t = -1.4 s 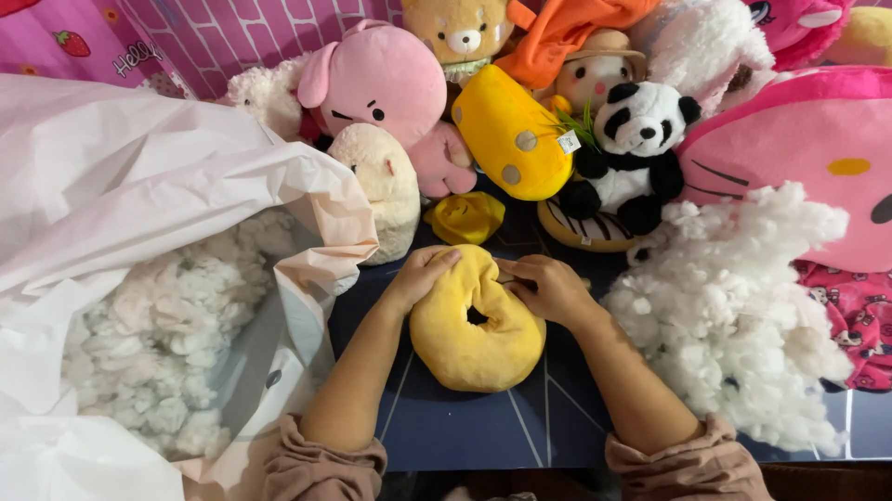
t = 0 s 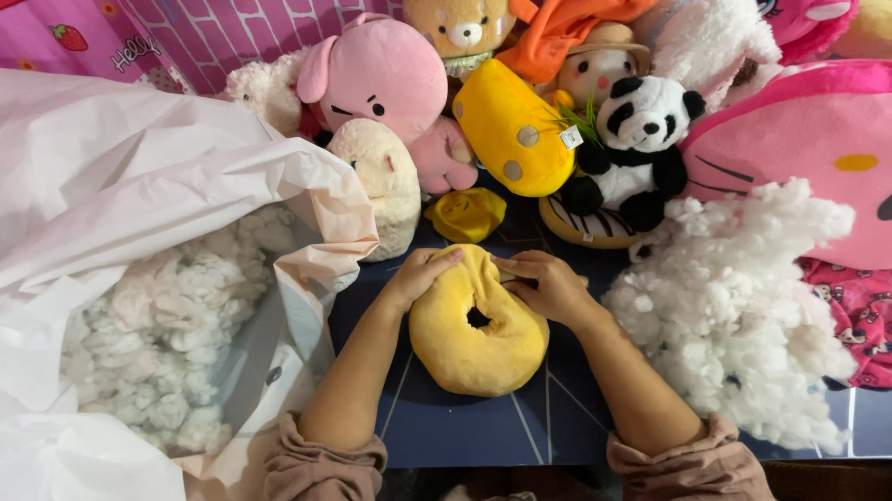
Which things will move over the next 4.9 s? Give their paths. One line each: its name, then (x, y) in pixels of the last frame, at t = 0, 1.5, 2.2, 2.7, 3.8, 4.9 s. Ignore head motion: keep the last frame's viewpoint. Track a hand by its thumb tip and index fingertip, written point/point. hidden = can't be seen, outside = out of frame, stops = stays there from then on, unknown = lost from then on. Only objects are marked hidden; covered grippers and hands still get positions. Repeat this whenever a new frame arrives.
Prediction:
wooden stick: (513, 278) (536, 277) (539, 275) (530, 286) stops
left hand: (461, 255)/(456, 272) (466, 298)/(463, 258) (442, 235)/(452, 257) (455, 253)/(456, 264) (444, 251)/(449, 261) (446, 246)/(451, 254)

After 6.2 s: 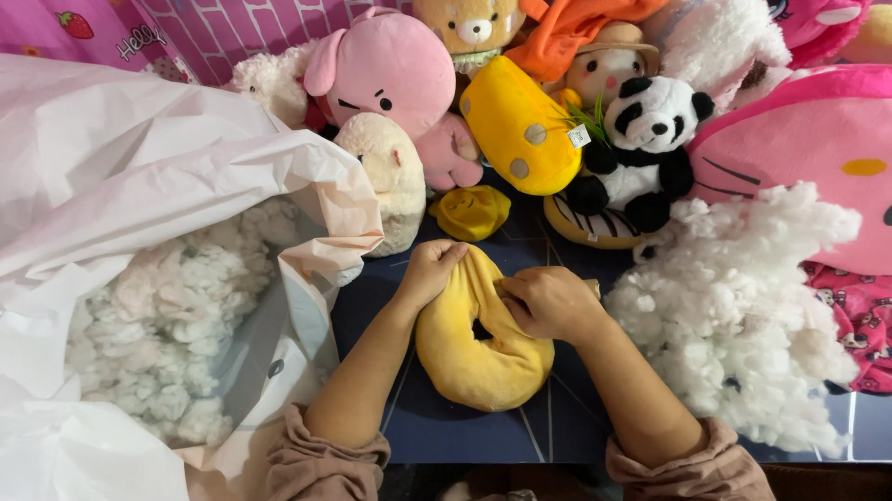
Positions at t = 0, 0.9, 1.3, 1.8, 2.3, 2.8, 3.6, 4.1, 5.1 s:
yellow donut-shaped plush: (482, 330) (460, 304) (472, 311) (484, 316) (499, 260) (491, 269) (521, 238) (511, 232) (472, 262)
wooden stick: (542, 289) (541, 256) (548, 254) (563, 272) stops
left hand: (463, 243)/(468, 249) (425, 236)/(429, 244) (446, 237)/(450, 244) (453, 243)/(456, 243) (480, 268)/(464, 238) (479, 260)/(458, 234) (464, 272)/(480, 239) (483, 282)/(473, 246) (437, 247)/(415, 207)
right hand: (503, 307)/(511, 300) (541, 265)/(552, 252) (546, 270)/(561, 247) (486, 292)/(498, 242) (523, 251)/(544, 224) (509, 259)/(526, 234) (559, 231)/(568, 218) (514, 254)/(540, 227) (523, 275)/(519, 250)

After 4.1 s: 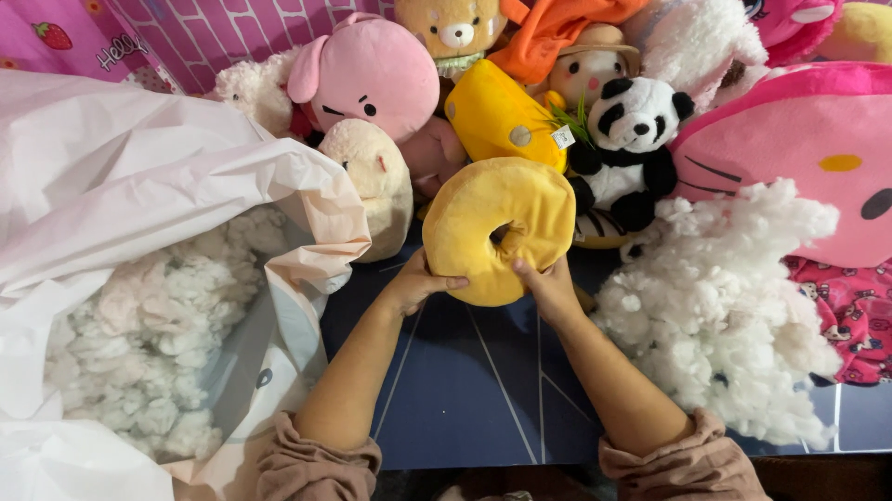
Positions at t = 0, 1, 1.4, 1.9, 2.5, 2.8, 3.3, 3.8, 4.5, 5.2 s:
yellow donut-shaped plush: (500, 231) (462, 262) (461, 261) (456, 260) (454, 261) (452, 261) (455, 262) (460, 261) (464, 263) (452, 267)
small clump of white stuffing: hidden hidden hidden hidden hidden hidden hidden hidden (608, 323) (516, 270)
left hand: (473, 282)/(463, 246) (427, 249)/(405, 209) (495, 317)/(475, 263) (500, 327)/(471, 251) (485, 317)/(474, 248) (477, 315)/(474, 243) (475, 313)/(481, 246) (487, 329)/(486, 259) (492, 285)/(488, 264) (492, 281)/(482, 275)
right hand: (503, 253)/(529, 226) (514, 274)/(510, 249) (520, 267)/(520, 241) (504, 294)/(498, 267) (486, 317)/(481, 262) (469, 314)/(472, 291) (471, 315)/(470, 301) (510, 293)/(503, 271) (611, 284)/(600, 276) (510, 259)/(541, 240)

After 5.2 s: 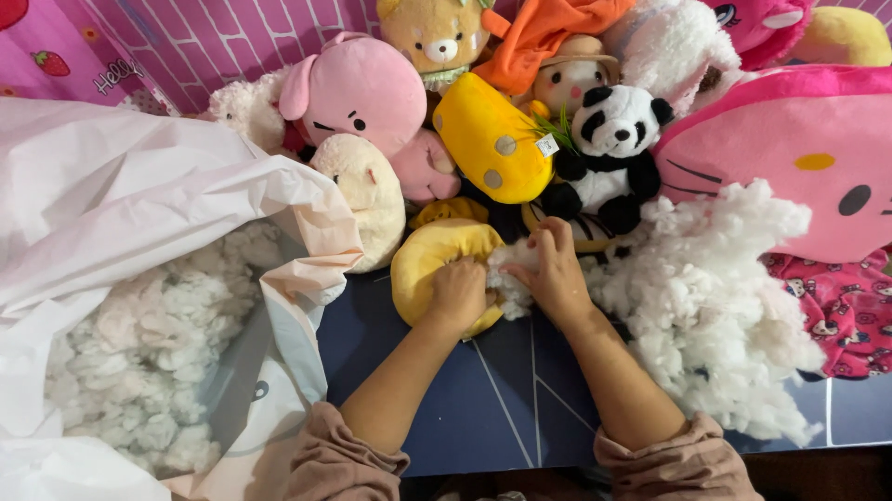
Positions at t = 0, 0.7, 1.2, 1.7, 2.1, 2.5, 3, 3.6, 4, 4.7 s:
small clump of white stuffing: (510, 277) (506, 277) (497, 271) (521, 306) (511, 307) (521, 284) (505, 294) (511, 292) (511, 299) (486, 287)
left hand: (488, 288)/(478, 282) (493, 294)/(481, 281) (493, 300)/(486, 284) (486, 295)/(477, 289) (483, 280)/(476, 281) (484, 274)/(478, 273) (480, 277)/(486, 269) (491, 282)/(492, 280) (495, 310)/(495, 290) (480, 278)/(477, 271)
right hand: (504, 266)/(534, 247) (508, 273)/(512, 253) (496, 296)/(480, 253) (526, 298)/(503, 283) (502, 333)/(498, 284) (514, 284)/(515, 266) (491, 294)/(496, 273) (498, 285)/(512, 270) (496, 280)/(513, 268) (484, 285)/(485, 264)

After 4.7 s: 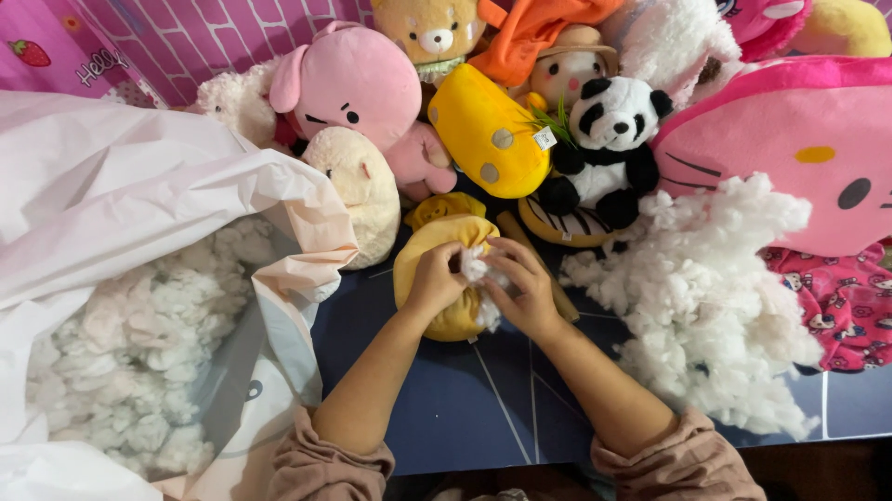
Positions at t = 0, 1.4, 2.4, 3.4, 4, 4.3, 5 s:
small clump of white stuffing: (482, 280) (493, 300) (484, 299) (477, 289) (489, 287) (491, 292) (484, 277)
left hand: (476, 271)/(473, 263) (484, 294)/(478, 281) (468, 285)/(477, 276) (469, 275)/(467, 268) (480, 290)/(474, 282) (488, 297)/(480, 288) (473, 281)/(465, 272)
right hand: (480, 278)/(481, 257) (489, 288)/(493, 272) (482, 302)/(482, 251) (484, 331)/(480, 234) (478, 287)/(481, 258) (483, 291)/(487, 260) (483, 311)/(479, 242)

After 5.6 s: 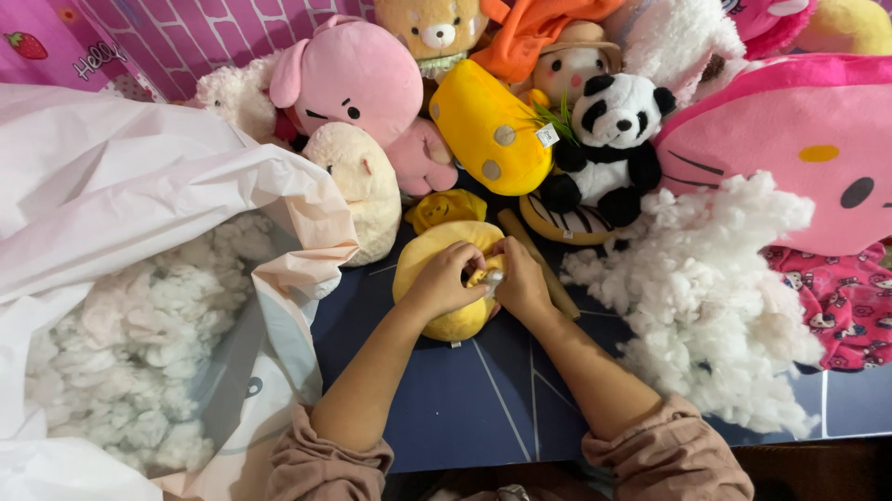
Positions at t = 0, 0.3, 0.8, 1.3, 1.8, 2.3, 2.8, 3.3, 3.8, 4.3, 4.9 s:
left hand: (485, 290)/(481, 268) (479, 284)/(469, 260) (482, 303)/(473, 267) (479, 314)/(476, 267) (483, 328)/(473, 291) (490, 313)/(469, 282) (470, 287)/(464, 277) (470, 281)/(465, 273) (480, 299)/(481, 289) (471, 280)/(471, 277) (496, 287)/(479, 279)
right hand: (499, 284)/(494, 253) (497, 285)/(485, 240) (490, 282)/(496, 241) (483, 303)/(492, 225) (503, 279)/(501, 246) (507, 294)/(491, 241) (507, 273)/(492, 259) (505, 275)/(497, 262) (502, 282)/(503, 257) (505, 288)/(492, 241) (577, 264)/(572, 275)

